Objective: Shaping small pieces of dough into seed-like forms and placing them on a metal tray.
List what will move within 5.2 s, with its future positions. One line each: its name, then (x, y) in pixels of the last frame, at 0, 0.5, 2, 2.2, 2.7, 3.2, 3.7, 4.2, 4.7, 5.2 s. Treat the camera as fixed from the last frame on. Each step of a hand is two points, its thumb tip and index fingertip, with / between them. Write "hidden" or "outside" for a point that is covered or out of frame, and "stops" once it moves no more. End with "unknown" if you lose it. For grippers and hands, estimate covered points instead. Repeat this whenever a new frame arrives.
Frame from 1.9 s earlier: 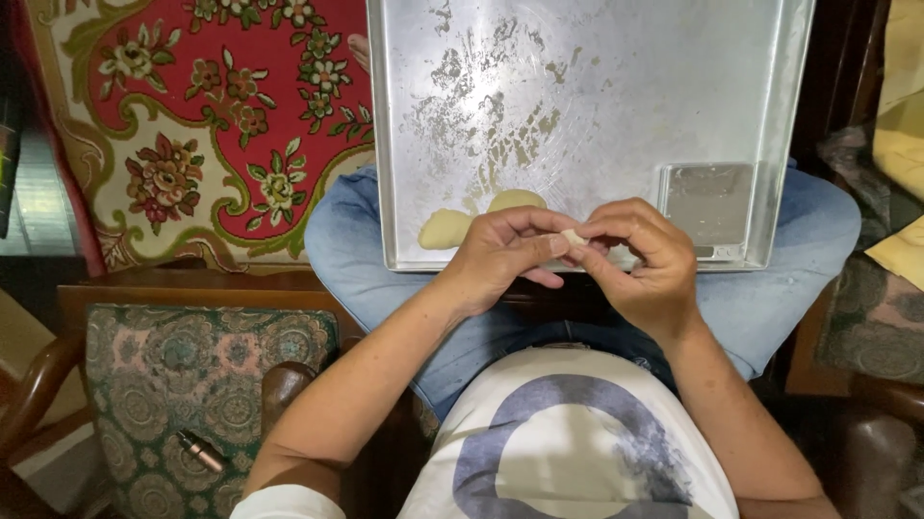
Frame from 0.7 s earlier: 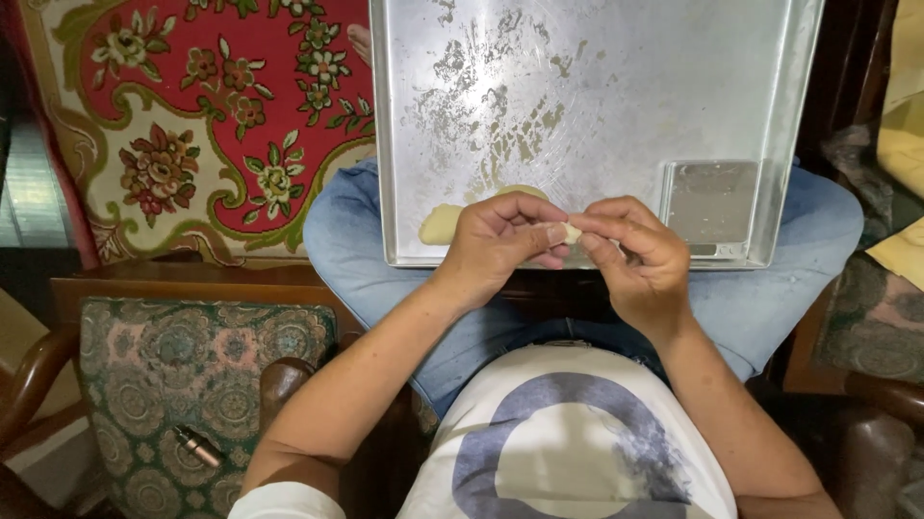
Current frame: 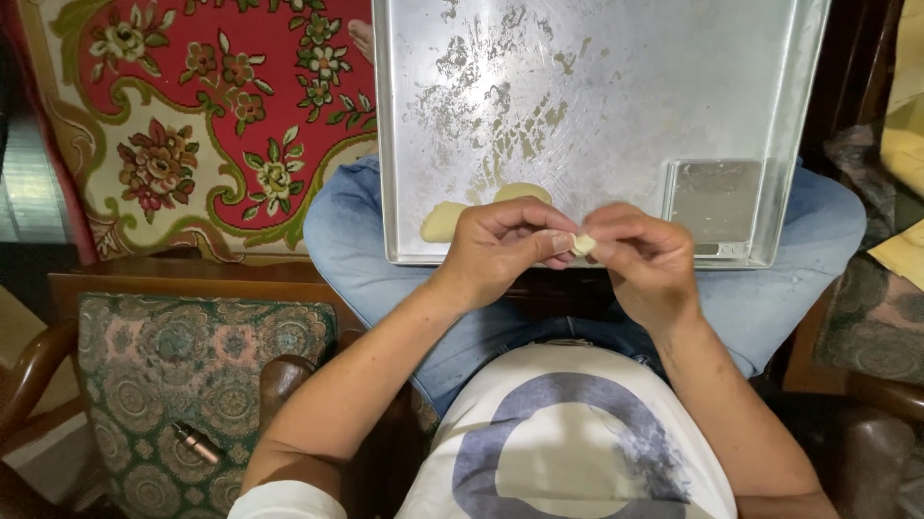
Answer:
right hand: (588, 245)/(593, 237) (583, 247)/(598, 216) (574, 238)/(572, 227) (580, 237)/(576, 232) (595, 256)/(612, 238) (576, 249)/(583, 219) (582, 248)/(591, 234) (579, 235)/(571, 219) (566, 250)/(572, 230) (586, 258)/(600, 246)

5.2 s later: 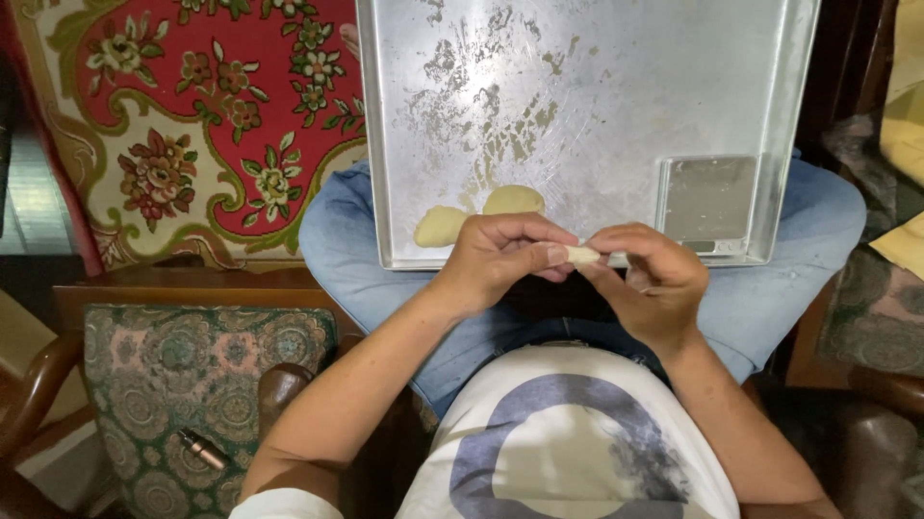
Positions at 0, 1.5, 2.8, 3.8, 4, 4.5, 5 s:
small piece of pale dough: (582, 255) (563, 246) (586, 265) (590, 260) (581, 253) (588, 265) (610, 243)
left hand: (563, 251)/(572, 237) (555, 254)/(561, 229) (580, 260)/(573, 261) (578, 269)/(592, 242) (583, 263)/(593, 243) (578, 258)/(585, 249) (578, 245)/(590, 240)
right hand: (577, 260)/(590, 248) (599, 259)/(604, 234) (567, 268)/(582, 252) (600, 260)/(592, 244) (588, 254)/(578, 229) (578, 264)/(581, 249) (610, 246)/(621, 225)

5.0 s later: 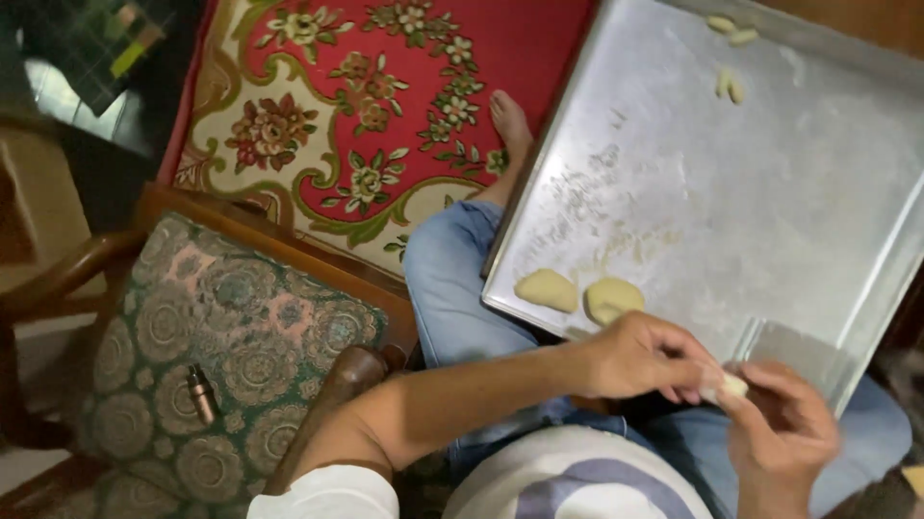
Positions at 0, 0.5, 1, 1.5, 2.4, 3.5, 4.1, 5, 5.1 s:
small piece of pale dough: (733, 385) (736, 389) (712, 392) (702, 372) (678, 371) (682, 388) (676, 392) stops
left hand: (713, 375)/(719, 375) (712, 379)/(717, 374) (711, 385)/(714, 385) (701, 364)/(690, 384) (580, 275)/(598, 254) (672, 384)/(680, 375) (669, 388)/(673, 382) (657, 384)/(655, 380) (657, 383)/(656, 379)
right hand: (724, 387)/(742, 374) (736, 394)/(743, 382) (705, 396)/(709, 373) (702, 379)/(699, 365) (679, 380)/(680, 370) (680, 397)/(687, 385) (679, 401)/(687, 396) (672, 395)/(677, 380) (680, 397)/(682, 383)

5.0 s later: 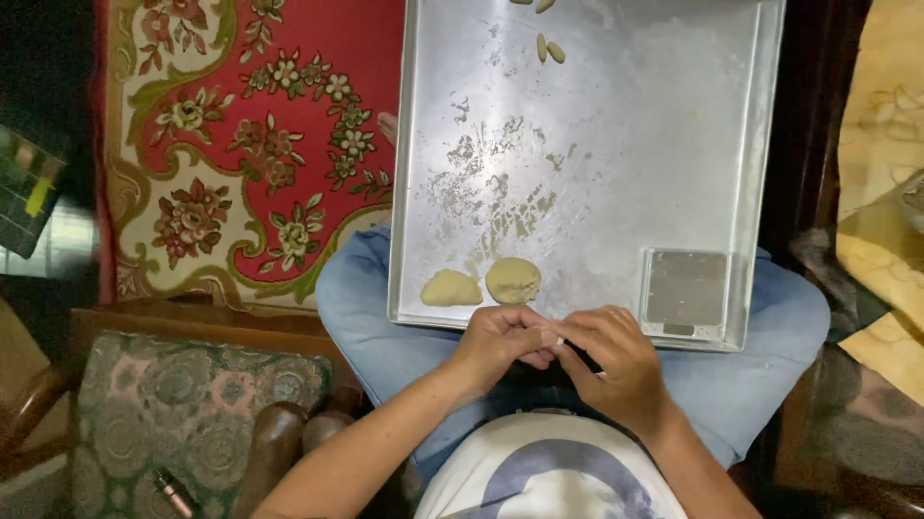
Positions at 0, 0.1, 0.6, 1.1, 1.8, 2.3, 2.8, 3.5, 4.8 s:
small piece of pale dough: (559, 340) (561, 340) (554, 355) (541, 344) (560, 346) (567, 338) (591, 328) (573, 328) (556, 321)
left hand: (553, 333)/(554, 330) (552, 333)/(553, 328) (555, 358)/(560, 351) (560, 354)/(563, 352) (551, 347)/(554, 333) (545, 333)/(544, 329) (575, 332)/(582, 318) (568, 328)/(571, 328) (542, 320)/(548, 319)
right hand: (552, 340)/(549, 325) (556, 340)/(551, 326) (558, 359)/(559, 347) (549, 359)/(545, 341) (563, 347)/(557, 343) (593, 351)/(600, 338) (623, 341)/(623, 316) (607, 332)/(620, 310) (570, 326)/(577, 314)

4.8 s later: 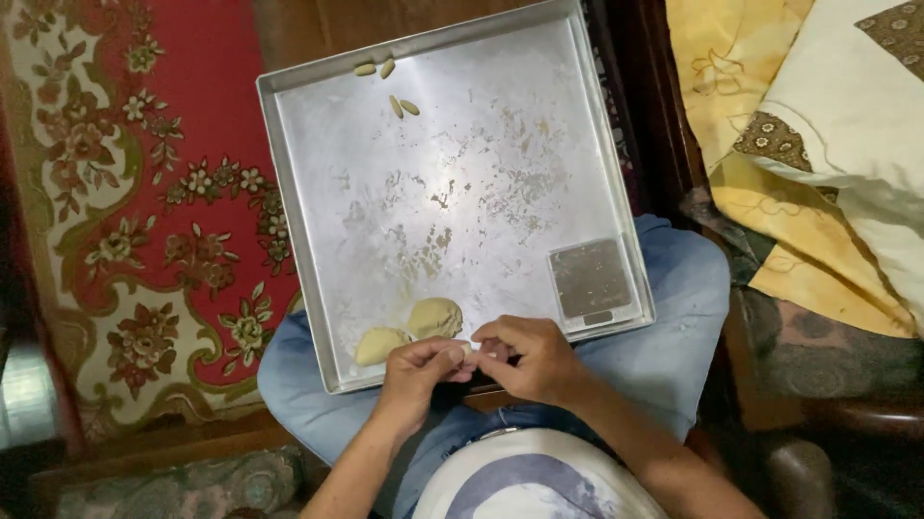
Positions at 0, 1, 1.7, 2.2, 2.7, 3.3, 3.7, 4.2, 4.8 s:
small piece of pale dough: (466, 350) (458, 366) (471, 363) (462, 362) (466, 367) (471, 360) (474, 367) (456, 361) (457, 369)
left hand: (460, 351)/(468, 347) (462, 373)/(463, 350) (463, 360)/(469, 355) (460, 366)/(462, 338) (469, 366)/(472, 355) (466, 362)/(475, 351) (468, 366)/(474, 363) (471, 368)/(475, 363) (475, 378)/(477, 363)
right hand: (471, 354)/(474, 340) (459, 370)/(456, 360) (471, 362)/(463, 356) (465, 362)/(453, 351) (464, 370)/(454, 357) (464, 371)/(462, 351) (462, 376)/(455, 356) (462, 370)/(455, 358) (460, 375)/(447, 364)

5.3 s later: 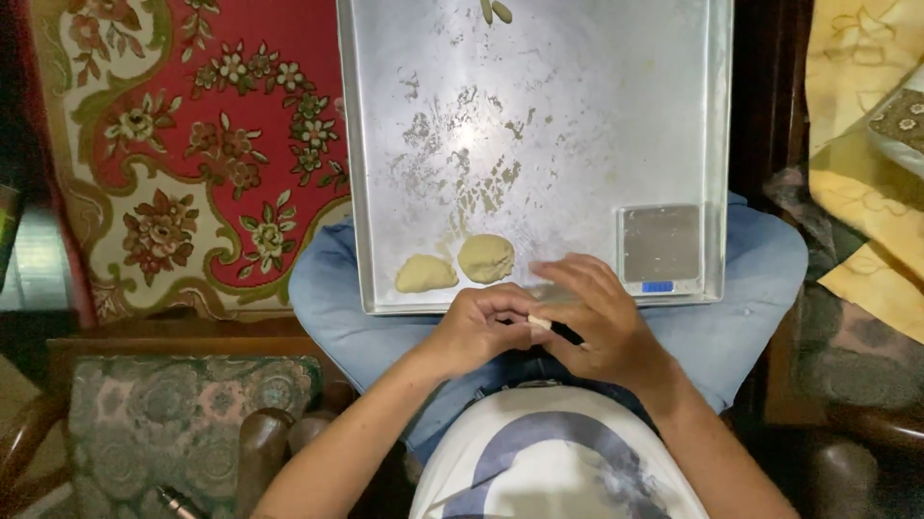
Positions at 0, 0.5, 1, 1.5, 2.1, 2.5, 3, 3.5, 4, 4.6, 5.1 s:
small piece of pale dough: (539, 323) (535, 319) (537, 319) (530, 317) (519, 314) (524, 315) hidden hidden hidden (517, 297) (515, 258)
left hand: (541, 331)/(546, 310) (539, 329)/(547, 312) (538, 327)/(542, 310) (537, 329)/(544, 311) (529, 321)/(538, 314) (533, 322)/(532, 306) (550, 263)/(615, 253) (496, 230)/(603, 198) (525, 251)/(590, 208) (500, 222)/(512, 180) (490, 148)/(538, 132)
right hand: (523, 329)/(523, 310) (526, 322)/(527, 312) (523, 323)/(522, 306) (519, 323)/(527, 314) (524, 320)/(524, 309) (530, 332)/(527, 317) (632, 299)/(641, 204) (519, 407)/(517, 261) (547, 385)/(540, 238) (500, 224)/(494, 180) (518, 199)/(516, 156)

